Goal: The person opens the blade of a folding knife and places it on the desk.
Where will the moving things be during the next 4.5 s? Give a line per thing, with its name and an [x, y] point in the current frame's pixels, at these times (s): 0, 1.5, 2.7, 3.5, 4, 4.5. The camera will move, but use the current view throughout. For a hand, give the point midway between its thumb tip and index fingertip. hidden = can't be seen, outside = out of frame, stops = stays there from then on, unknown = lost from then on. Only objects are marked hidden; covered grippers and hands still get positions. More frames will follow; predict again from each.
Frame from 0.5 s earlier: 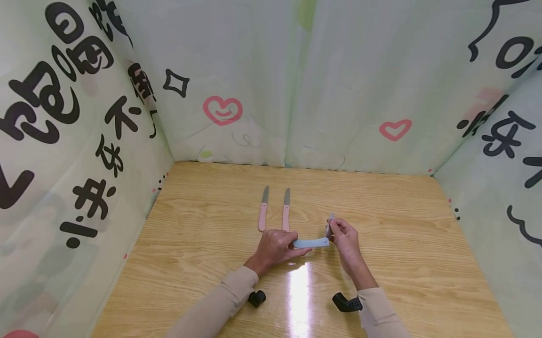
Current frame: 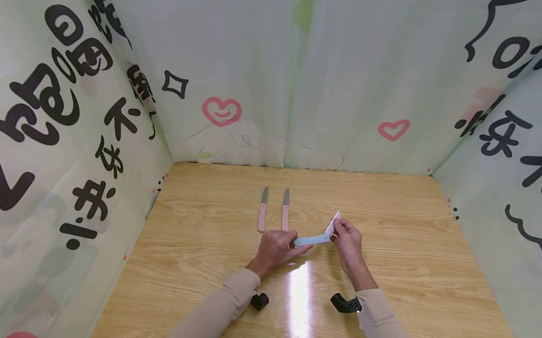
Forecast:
blue folding knife: [321, 238] [321, 238] [314, 216] [312, 215] stops
left hand: [307, 244] [313, 250] [318, 234] [309, 240] [308, 242] [308, 247]
right hand: [339, 218] [343, 220] [319, 215] [319, 212] [317, 214] [317, 216]

